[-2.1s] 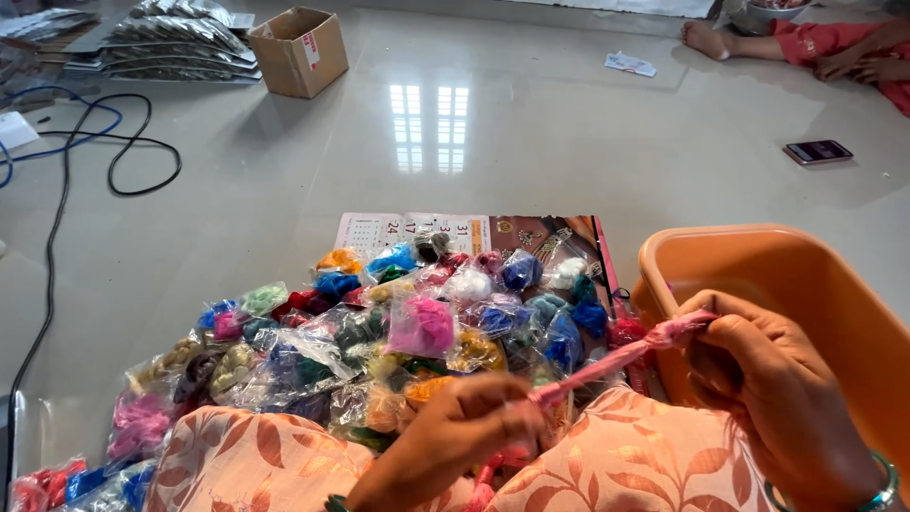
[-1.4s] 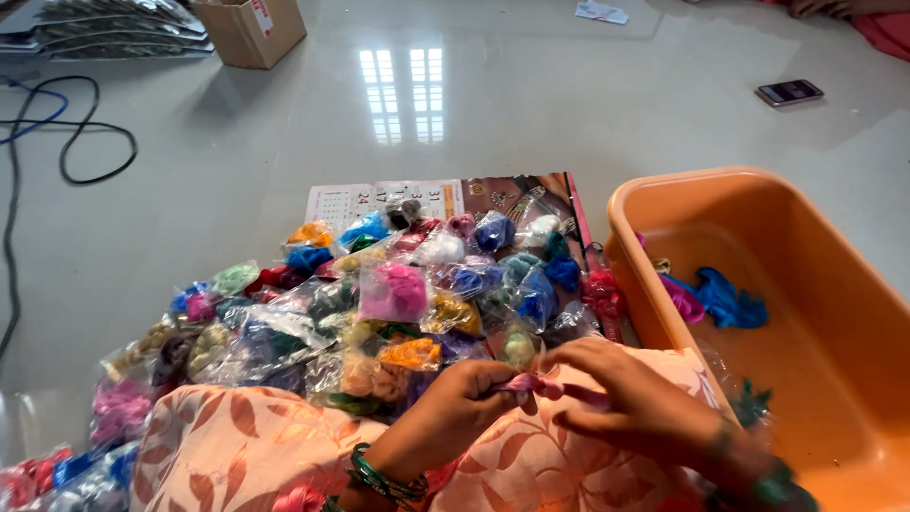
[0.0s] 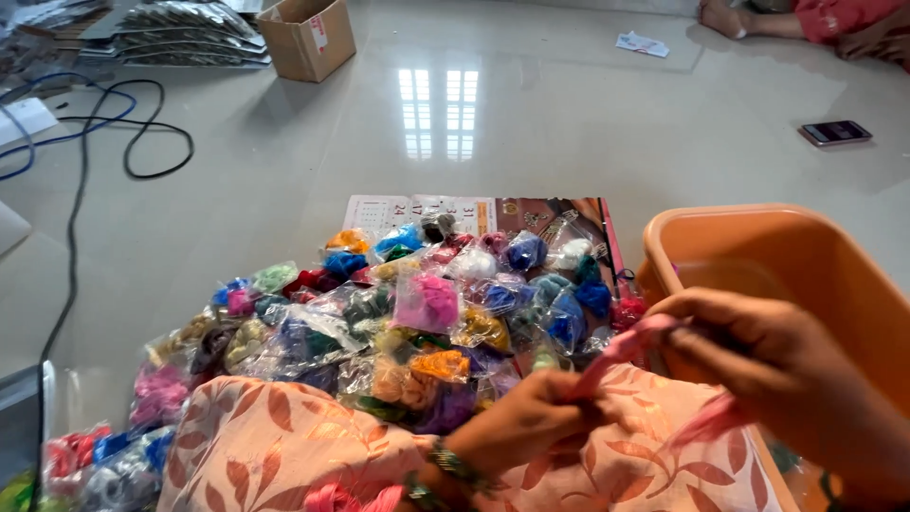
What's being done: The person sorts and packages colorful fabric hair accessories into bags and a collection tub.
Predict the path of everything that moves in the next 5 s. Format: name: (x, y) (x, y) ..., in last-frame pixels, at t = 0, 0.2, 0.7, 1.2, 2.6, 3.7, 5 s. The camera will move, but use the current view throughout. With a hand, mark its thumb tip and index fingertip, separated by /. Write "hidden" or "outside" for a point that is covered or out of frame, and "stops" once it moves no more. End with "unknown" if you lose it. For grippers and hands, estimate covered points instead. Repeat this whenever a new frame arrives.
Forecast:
light pink thread skein: (633, 341) (661, 336) (638, 343) (625, 366) (539, 341) (557, 365) (551, 362)
left hand: (607, 404)/(620, 398) (529, 377)/(537, 409) (481, 355)/(504, 360) (612, 433)/(621, 434) (516, 342)/(545, 374) (556, 377)/(559, 327) (518, 344)/(533, 355)
right hand: (674, 339)/(654, 330) (764, 320)/(742, 319) (767, 333)/(747, 319) (667, 369)/(636, 354) (560, 399)/(538, 362) (586, 366)/(580, 381) (588, 361)/(566, 346)

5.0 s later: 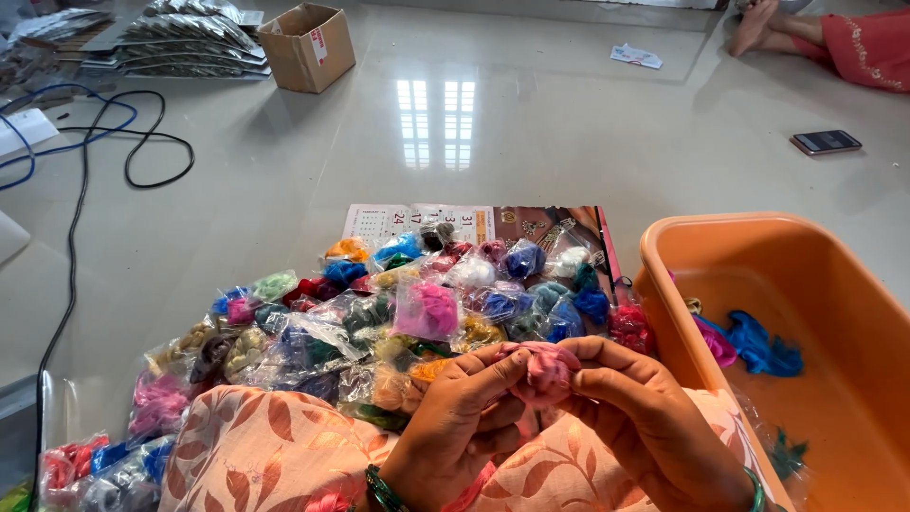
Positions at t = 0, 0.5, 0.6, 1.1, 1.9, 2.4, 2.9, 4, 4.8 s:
light pink thread skein: (545, 370) (535, 378) (534, 378) (562, 361) (542, 383) (543, 367) (568, 368) (597, 369) (626, 349)
left hand: (512, 352)/(527, 364) (513, 352)/(530, 369) (517, 354)/(532, 366) (524, 387)/(532, 351) (535, 394)/(537, 365) (532, 377)/(518, 338) (550, 396)/(551, 345) (589, 402)/(595, 389) (495, 372)/(502, 405)
right hand: (581, 369)/(560, 355) (550, 403)/(545, 346) (550, 404)/(541, 358) (619, 358)/(590, 348) (555, 425)/(545, 356) (590, 375)/(568, 362) (614, 373)/(593, 358) (630, 372)/(606, 362) (729, 341)/(708, 327)

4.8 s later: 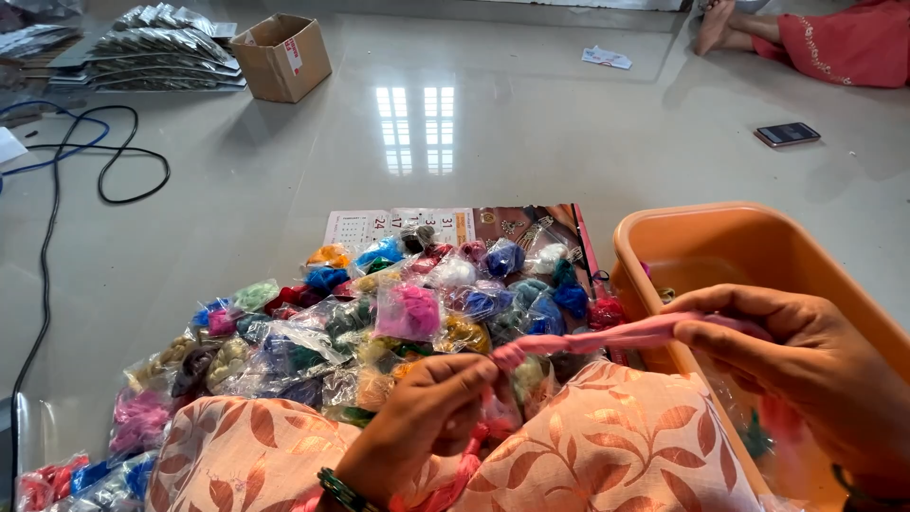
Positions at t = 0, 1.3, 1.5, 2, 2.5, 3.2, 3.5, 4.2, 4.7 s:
light pink thread skein: (604, 338) (546, 394) (554, 381) (526, 404) (532, 389) (509, 384) (648, 347) (687, 474) (687, 474)
left hand: (478, 367)/(486, 399) (529, 396)/(531, 386) (528, 392)/(536, 391) (501, 371)/(516, 408) (504, 389)/(505, 389) (500, 372)/(511, 374) (440, 328)/(452, 326) (365, 340)/(384, 332) (348, 391)/(370, 376)
right hand: (702, 327)/(683, 314) (581, 390)/(557, 398) (584, 371)/(561, 380) (597, 373)/(580, 342) (586, 390)/(571, 367) (529, 381)/(520, 355) (674, 369)/(650, 325) (858, 424)/(821, 380) outside/(766, 502)

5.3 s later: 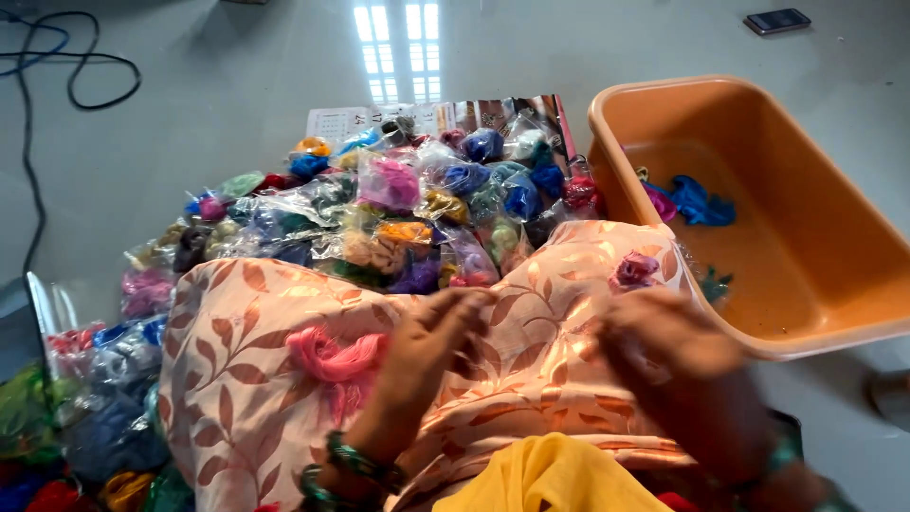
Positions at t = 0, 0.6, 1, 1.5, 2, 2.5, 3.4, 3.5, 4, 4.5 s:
light pink thread skein: (637, 272) (637, 272) (637, 272) (637, 272) (590, 328) (533, 335) (533, 266) (533, 260) (532, 233) hidden
small clear plastic bag: (611, 348) (474, 348) (514, 344) (456, 330) (474, 307) (514, 337) (552, 325) (548, 327) (531, 230) (456, 214)
left hand: (468, 300)/(488, 303) (478, 328)/(490, 328) (515, 342)/(518, 335) (456, 323)/(456, 311) (467, 333)/(470, 291) (511, 357)/(515, 294) (540, 374)/(554, 313) (539, 373)/(546, 310) (442, 316)/(437, 269) (419, 291)/(415, 249)
right hand: (613, 343)/(615, 314) (610, 359)/(601, 330) (513, 394)/(508, 312) (569, 342)/(573, 294) (582, 354)/(558, 318) (524, 360)/(512, 332) (549, 318)/(555, 297) (533, 332)/(530, 309) (547, 216)/(543, 211) (468, 203)/(472, 194)

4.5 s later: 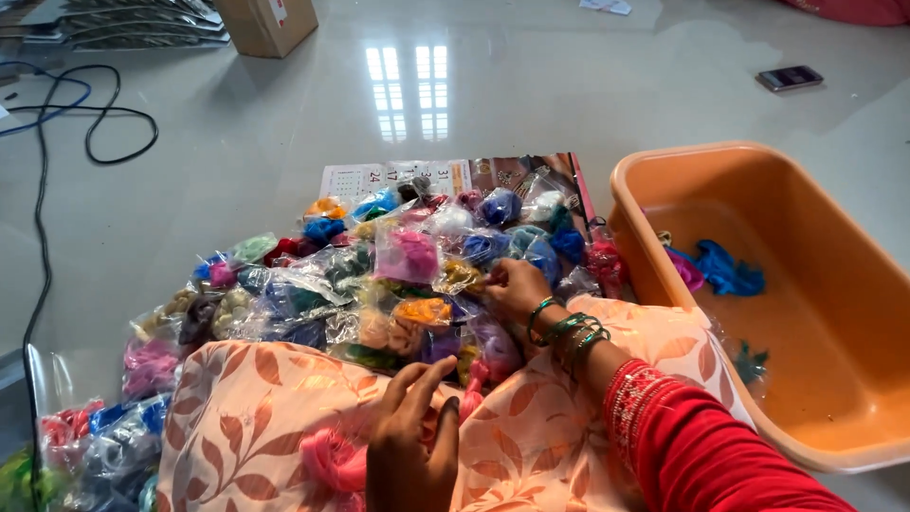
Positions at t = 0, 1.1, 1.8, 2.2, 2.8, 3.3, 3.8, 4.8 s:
coral pink thread skein: (338, 462) (338, 462) (338, 462) (338, 462) (338, 462) (424, 455) (505, 436) outside
small clear plastic bag: (479, 289) (510, 287) stops
small clear plastic bag: hidden (756, 266) (509, 361) (521, 425) outside (248, 500) hidden hidden
left hand: (450, 404)/(447, 355) (446, 387)/(442, 345) (473, 383)/(484, 378) (485, 423)/(501, 435) outside (201, 504)/(229, 477) (471, 412)/(473, 366) (497, 467)/(484, 417)
right hand: (492, 276)/(497, 267) (776, 268)/(776, 267) (557, 332)/(534, 344) (587, 410)/(559, 392) (508, 418)/(488, 406) (480, 382)/(479, 382) (553, 342)/(527, 302) (847, 342)/(811, 283)

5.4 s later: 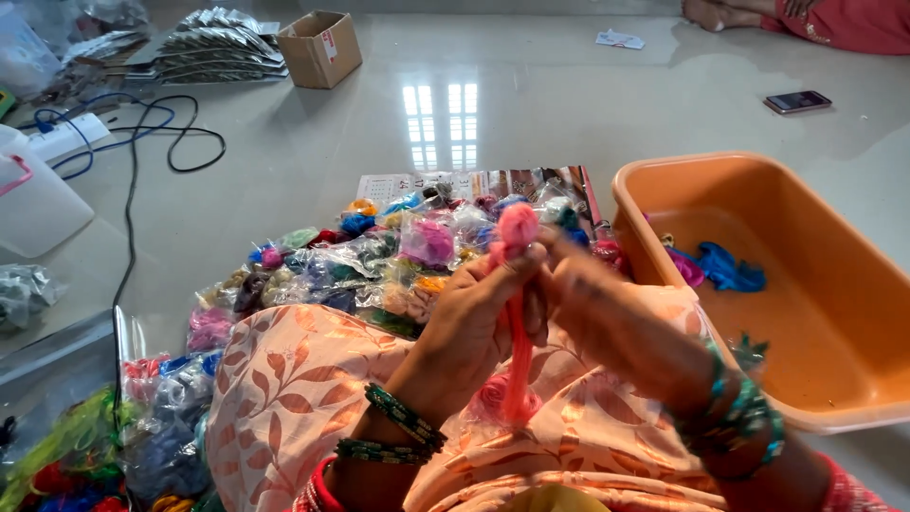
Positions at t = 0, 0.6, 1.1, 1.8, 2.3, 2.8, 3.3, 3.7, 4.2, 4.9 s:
coral pink thread skein: (518, 320) (536, 299) (540, 282) (399, 315) (400, 303) (410, 300) (472, 288) (449, 258) (416, 297) (440, 264)
left hand: (524, 254)/(542, 280) (415, 212)/(425, 241) (539, 211)/(559, 194) (379, 193)/(416, 186) (396, 192)/(432, 187) (430, 191)/(463, 190) (517, 220)/(541, 200) (343, 201)/(379, 212) (436, 219)/(448, 180) (377, 241)/(422, 235)
right hand: (569, 252)/(530, 221) (703, 266)/(706, 287) (533, 311)/(521, 293) (696, 505)/(670, 463) unknown

